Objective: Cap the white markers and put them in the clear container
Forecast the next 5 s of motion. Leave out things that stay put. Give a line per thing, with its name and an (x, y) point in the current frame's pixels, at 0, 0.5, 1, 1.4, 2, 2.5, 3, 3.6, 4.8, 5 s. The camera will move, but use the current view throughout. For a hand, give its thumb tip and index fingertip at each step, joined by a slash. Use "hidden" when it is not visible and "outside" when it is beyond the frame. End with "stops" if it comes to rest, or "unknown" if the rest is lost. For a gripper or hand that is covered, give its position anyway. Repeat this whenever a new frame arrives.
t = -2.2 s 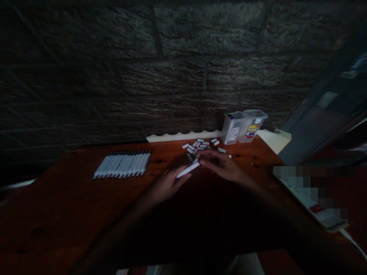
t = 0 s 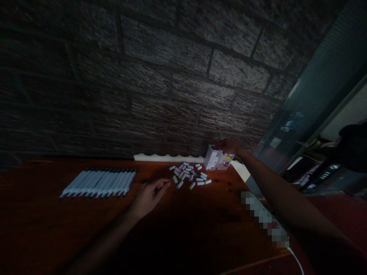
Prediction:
white marker: (130, 182) (130, 182) (137, 181) (143, 180) (161, 178) stops
left hand: (168, 186)/(170, 183) (167, 185)/(168, 182) (146, 176)/(143, 173) (147, 183)/(142, 185) (162, 176)/(160, 173) (163, 179)/(161, 176) (163, 179)/(160, 178) (162, 178)/(157, 176) (162, 179)/(157, 179) (162, 179)/(158, 174)
right hand: (216, 147)/(217, 152) (222, 147)/(218, 148) (223, 158)/(221, 157) (200, 176)/(196, 174) (193, 190)/(188, 188) (192, 183)/(189, 183) (191, 188)/(187, 184) stops

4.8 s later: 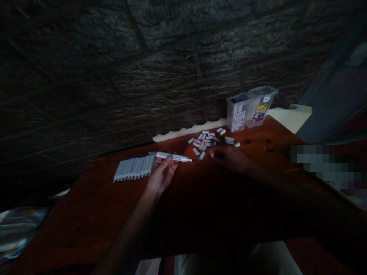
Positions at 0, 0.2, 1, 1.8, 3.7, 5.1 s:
white marker: (173, 157) (173, 157) (175, 156) (183, 161) (225, 145) (224, 151)
left hand: (172, 157)/(168, 157) (172, 157)/(168, 152) (177, 156)/(176, 150) (186, 162)/(185, 158) unknown
right hand: (214, 157)/(207, 154) (214, 158)/(208, 155) (216, 152)/(213, 147) (215, 150)/(212, 146) (225, 126)/(221, 136) (209, 159)/(205, 158)

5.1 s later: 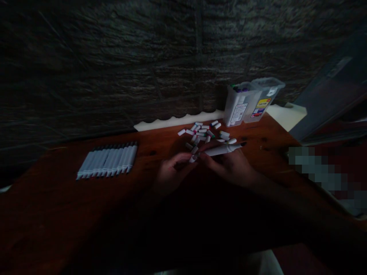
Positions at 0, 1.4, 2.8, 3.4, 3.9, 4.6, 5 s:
white marker: (222, 150) (223, 150) (221, 132) (220, 134) (220, 141) (237, 130) (231, 136)
white marker cap: (193, 159) (192, 158) (188, 153) (188, 154) (193, 158) stops
left hand: (196, 165)/(196, 159) (196, 165)/(196, 159) (193, 161)/(192, 153) (191, 160)/(192, 153) (196, 164)/(196, 160) stops
right hand: (204, 158)/(199, 157) (205, 159)/(200, 157) (209, 142)/(207, 139) (231, 127)/(211, 127) (209, 147)/(206, 149) (219, 138)/(217, 133) (214, 141)/(213, 135)

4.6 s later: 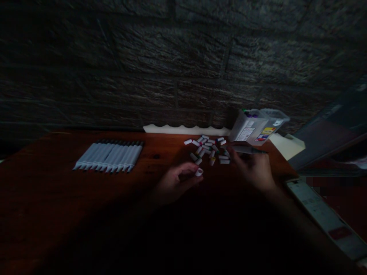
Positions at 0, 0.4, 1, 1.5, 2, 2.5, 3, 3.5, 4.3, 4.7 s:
white marker: (247, 150) (241, 155) (235, 165) (233, 166) (244, 152) (242, 154) (243, 156) (246, 152) (249, 146) (249, 150)
white marker cap: (199, 173) (198, 170) (198, 170) (197, 170) (191, 165) (191, 166) (193, 163) (182, 154) hidden hidden
white marker cap with pink end: (188, 142) (188, 142) (188, 142) (188, 142) (188, 142) (188, 142) (188, 142) (188, 142) (191, 145) (194, 147)
left hand: (202, 178)/(201, 174) (202, 176)/(199, 173) (201, 177)/(201, 171) (200, 176)/(201, 170) (197, 170)/(192, 165) (198, 172)/(192, 166) (197, 170)/(197, 163) (184, 159)/(182, 151) (190, 139)/(193, 140) (197, 148)/(197, 138)
right hand: (228, 155)/(226, 150) (224, 156)/(223, 151) (219, 165)/(217, 161) (217, 168)/(214, 163) (228, 150)/(226, 154) (228, 151)/(224, 151) (225, 154)/(222, 151) (229, 149)/(226, 148) (244, 143)/(236, 146) (249, 150)/(242, 146)

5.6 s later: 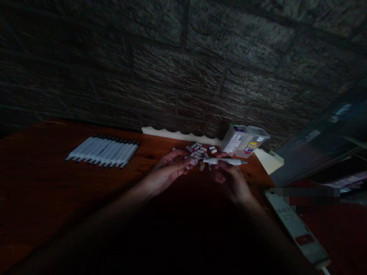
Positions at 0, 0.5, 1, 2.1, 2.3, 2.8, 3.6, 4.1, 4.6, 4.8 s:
white marker: (225, 161) (217, 162) (212, 163) (208, 162) (194, 154) (192, 154) (200, 163) (197, 163) (206, 162) (212, 160)
white marker cap with pink end: (193, 161) (195, 167) (192, 168) (196, 172) (195, 172) (193, 170) (190, 169) (186, 167) (190, 170) (196, 170)
white marker cap with pink end: hidden hidden hidden hidden hidden hidden (236, 147) (219, 155) (222, 154) (227, 150)
left hand: (190, 162)/(189, 156) (196, 171)/(193, 166) (195, 174)/(197, 168) (195, 175)/(199, 172) (191, 167)/(192, 163) (191, 166)/(190, 163) (191, 171)/(193, 168) (189, 170)/(191, 166) (194, 174)/(193, 169) (195, 180)/(197, 164)
right hand: (219, 163)/(216, 157) (206, 166)/(203, 164) (204, 166)/(202, 162) (200, 170)/(201, 164) (218, 157)/(217, 153) (205, 151)/(201, 149) (236, 149)/(232, 149) (218, 159)/(215, 157) (206, 164)/(204, 162) (213, 157)/(210, 157)

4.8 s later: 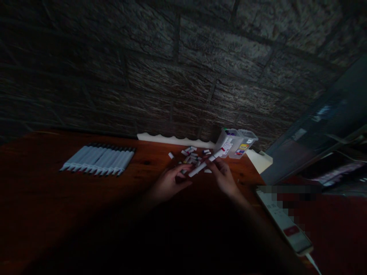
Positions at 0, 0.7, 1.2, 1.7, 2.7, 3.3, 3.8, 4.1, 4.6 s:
white marker: (206, 163) (218, 168) (220, 172) (215, 176) (216, 150) (203, 159) (243, 135) (259, 114) hidden
white marker cap with pink end: (193, 173) (210, 178) (210, 184) (206, 170) (200, 146) (189, 163) (222, 134) (243, 123) hidden
white marker cap with pink end: (220, 153) (224, 158) (228, 162) (230, 160) (232, 156) (220, 155) (266, 135) (275, 106) hidden
left hand: (192, 182)/(193, 167) (188, 178)/(191, 175) (189, 179)/(192, 178) (191, 182)/(193, 182) (188, 175)/(190, 174) (188, 167)/(186, 165) (186, 166)/(187, 166) (185, 166)/(186, 171) (185, 167)/(188, 170)
right hand: (207, 160)/(204, 160) (233, 149)/(221, 162) (234, 150)/(227, 171) (223, 157)/(215, 176) (224, 151)/(221, 151) (215, 155)/(208, 163) (256, 135)/(256, 130) (265, 110)/(272, 103) (231, 131)/(229, 133)

